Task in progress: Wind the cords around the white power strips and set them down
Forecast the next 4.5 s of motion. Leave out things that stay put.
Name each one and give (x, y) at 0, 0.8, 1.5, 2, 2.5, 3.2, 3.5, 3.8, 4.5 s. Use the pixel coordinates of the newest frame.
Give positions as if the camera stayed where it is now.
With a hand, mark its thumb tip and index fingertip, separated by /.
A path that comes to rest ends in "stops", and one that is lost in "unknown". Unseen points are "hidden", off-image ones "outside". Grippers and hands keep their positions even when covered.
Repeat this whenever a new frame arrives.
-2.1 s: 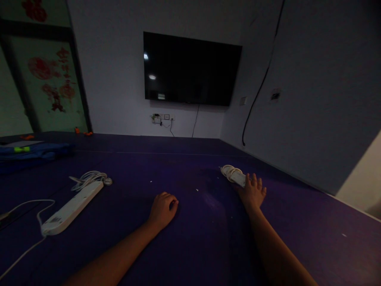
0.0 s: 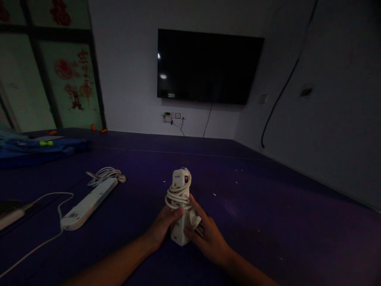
short white power strip with red switch and cord: (181, 207) (183, 211) (184, 213) (188, 222) (181, 210) (183, 213) (180, 209) (177, 207) (180, 210)
left hand: (182, 208)/(186, 196) (190, 217)/(184, 203) (191, 219)/(185, 206) (195, 231)/(191, 217) unknown
right hand: (186, 230)/(189, 196) (196, 212)/(194, 203) (198, 215)/(194, 202) (209, 197)/(208, 190) (229, 190)/(227, 188) (226, 199)/(221, 179) (207, 218)/(196, 201) (199, 216)/(198, 216) (220, 200)/(217, 199)

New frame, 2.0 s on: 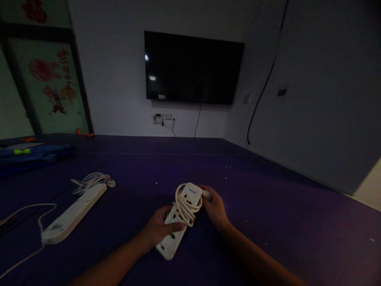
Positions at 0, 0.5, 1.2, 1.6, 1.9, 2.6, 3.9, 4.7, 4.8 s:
short white power strip with red switch and cord: (180, 220) (173, 210) (174, 212) (171, 208) (169, 207) (172, 210) stops
right hand: (200, 194)/(199, 187) (219, 186)/(217, 184) (217, 194)/(211, 176) (199, 214)/(188, 200) (191, 213)/(191, 214) (211, 197)/(208, 196) (199, 203)/(197, 203) (224, 192)/(218, 189) (223, 192)/(217, 185)

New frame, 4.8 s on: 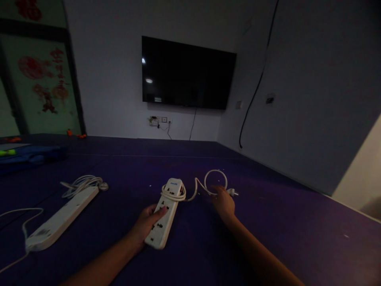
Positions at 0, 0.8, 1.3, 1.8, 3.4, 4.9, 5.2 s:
short white power strip with red switch and cord: (165, 213) (167, 216) (174, 233) (173, 239) (158, 206) stops
left hand: (168, 207)/(167, 211) (171, 213)/(171, 212) (176, 236)/(179, 227) (175, 244)/(180, 236) (160, 199)/(165, 208) (161, 198)/(159, 203) (162, 200)/(160, 203)
right hand: (215, 194)/(210, 187) (196, 200)/(190, 184) (193, 207)/(184, 190) (194, 200)/(188, 194) unknown

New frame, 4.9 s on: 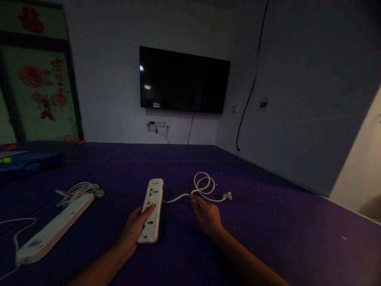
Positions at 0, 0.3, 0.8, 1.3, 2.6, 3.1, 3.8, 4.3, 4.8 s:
short white power strip with red switch and cord: (151, 210) (152, 210) (157, 217) (141, 219) (127, 216) (129, 213) stops
left hand: (156, 204)/(155, 209) (157, 206)/(156, 209) (162, 213)/(160, 211) unknown
right hand: (193, 202)/(188, 197) (196, 201)/(191, 196) (204, 195)/(201, 191) (210, 193)/(207, 189) (210, 192)/(206, 188) (209, 194)/(205, 188) (201, 196)/(197, 193) stops

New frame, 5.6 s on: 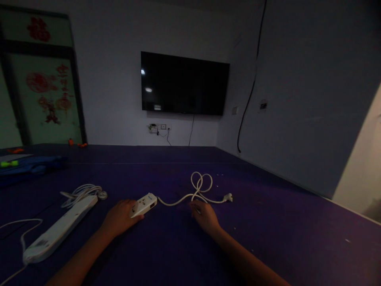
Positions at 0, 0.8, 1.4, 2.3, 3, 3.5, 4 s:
left hand: (141, 215)/(138, 205) (142, 216)/(138, 206) (143, 213)/(137, 206) (176, 143)/(177, 152) (177, 144)/(169, 130) (164, 135)/(156, 124) (183, 144)/(177, 135)
right hand: (192, 206)/(186, 206) (193, 207)/(186, 206) (202, 181)/(198, 180) (179, 148)/(168, 160) (189, 146)/(184, 145) (201, 153)/(201, 158) (177, 159)/(177, 144)

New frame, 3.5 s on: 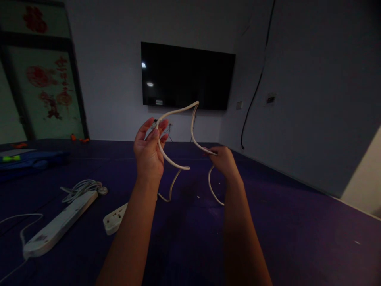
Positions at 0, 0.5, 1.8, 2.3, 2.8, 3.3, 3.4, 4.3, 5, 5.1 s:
short white power strip with red switch and cord: (130, 211) (130, 212) (130, 212) (126, 217) (123, 222) (124, 223) (123, 222) (122, 216) (121, 219) (121, 219)
left hand: (162, 129)/(154, 117) (184, 140)/(177, 129) (185, 157)/(179, 165) (171, 149)/(170, 154) (172, 149)/(170, 154) (166, 141)/(164, 149) (163, 139)/(165, 144) (171, 142)/(157, 124) (153, 132)/(141, 123) (152, 132)/(141, 123)
right hand: (203, 150)/(202, 155) (177, 156)/(177, 139) (226, 129)/(219, 115) (216, 131)/(211, 132) (203, 136)/(203, 133) (197, 141)/(190, 146) (191, 144)/(186, 148) (170, 173)/(166, 160) (180, 205)/(156, 168) (183, 208)/(155, 168)

